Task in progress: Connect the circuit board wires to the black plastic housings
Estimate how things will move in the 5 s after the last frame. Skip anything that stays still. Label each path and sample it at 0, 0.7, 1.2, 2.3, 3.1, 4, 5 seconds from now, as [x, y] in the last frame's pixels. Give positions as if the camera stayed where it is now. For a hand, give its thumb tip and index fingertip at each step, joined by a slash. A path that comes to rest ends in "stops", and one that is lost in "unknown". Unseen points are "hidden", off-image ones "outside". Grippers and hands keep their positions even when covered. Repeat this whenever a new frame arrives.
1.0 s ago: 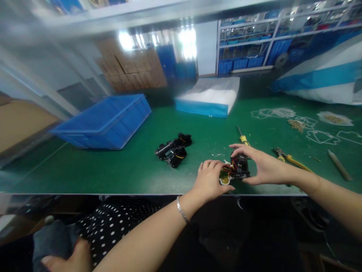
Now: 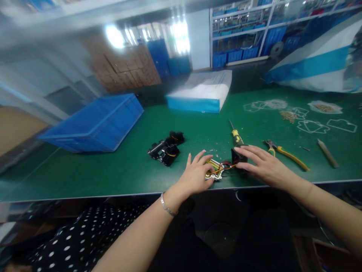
yellow and green pliers: [280, 153] [280, 153] [273, 153] [258, 195] [255, 185] [253, 182] [248, 186]
left hand: [214, 181]/[214, 176] [231, 181]/[232, 167] [233, 177]/[234, 162] [234, 171]/[233, 172] [233, 170]/[234, 173] [233, 174]/[232, 179] [232, 174]/[230, 179]
right hand: [249, 168]/[236, 166] [251, 170]/[241, 172] [270, 159]/[276, 146] [268, 207]/[253, 189] [259, 198]/[249, 177] [261, 195]/[247, 175] [248, 194]/[246, 193]

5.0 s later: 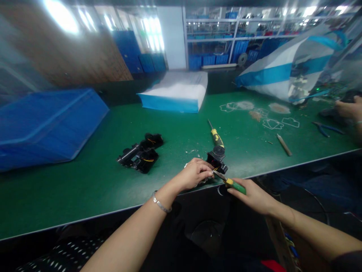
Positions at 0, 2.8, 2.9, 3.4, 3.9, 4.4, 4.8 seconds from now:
black plastic housing: [217, 160] [217, 153] [226, 147] [258, 136] [248, 139] [243, 139] [264, 122]
white-cased circuit board with wires and battery: [197, 172] hidden [186, 165] [186, 168] [186, 164] [181, 160] [206, 162]
yellow and green pliers: [230, 183] [267, 147] stops
right hand: [230, 190]/[228, 189] [223, 158]/[227, 157] [231, 154]/[234, 155] [264, 140]/[265, 141] [252, 139]/[253, 141] [251, 142]/[252, 143] [273, 124]/[276, 124]

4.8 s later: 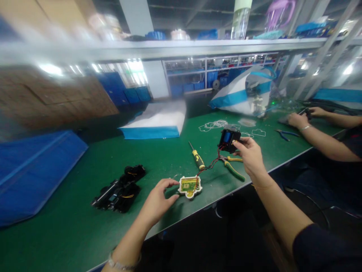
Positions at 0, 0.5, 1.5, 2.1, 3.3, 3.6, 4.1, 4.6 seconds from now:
black plastic housing: [229, 141] [185, 173] [186, 183] [185, 183] [183, 178] [182, 177] [181, 173] [182, 177]
white-cased circuit board with wires and battery: [190, 186] [219, 162] [218, 172] [218, 172] [213, 182] [220, 190] [220, 194] [213, 207]
left hand: [177, 194]/[179, 184] [181, 192]/[162, 164] [179, 195]/[186, 170] [188, 191]/[186, 175] [186, 186]/[183, 173] [184, 185]/[181, 171] [186, 180]/[179, 168] [189, 186]/[181, 170]
right hand: [235, 141]/[239, 140] [195, 170]/[190, 168] [195, 193]/[191, 185] [192, 193]/[195, 194] [193, 197]/[198, 200] [196, 198]/[200, 197] [196, 196]/[197, 197] [207, 197]/[215, 211]

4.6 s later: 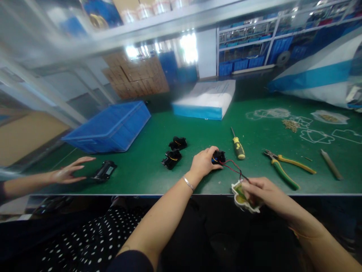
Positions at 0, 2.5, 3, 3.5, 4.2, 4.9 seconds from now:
black plastic housing: [218, 158] [187, 150] stops
white-cased circuit board with wires and battery: [245, 196] [266, 198] [258, 162] [283, 201] [233, 175] [235, 171]
left hand: [223, 168]/[218, 152] [193, 158]/[192, 139] [242, 203]/[253, 192] [212, 157]/[217, 163] [205, 153]/[213, 159] [235, 175]/[228, 174]
right hand: [243, 185]/[247, 200] [300, 170]/[310, 202] [318, 115]/[345, 148] unknown

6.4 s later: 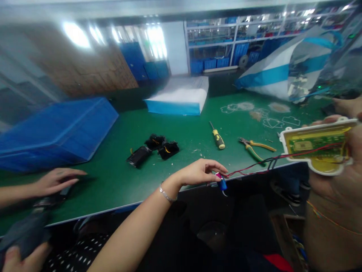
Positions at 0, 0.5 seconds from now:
left hand: [223, 181]/[228, 173] [230, 177]/[234, 168]

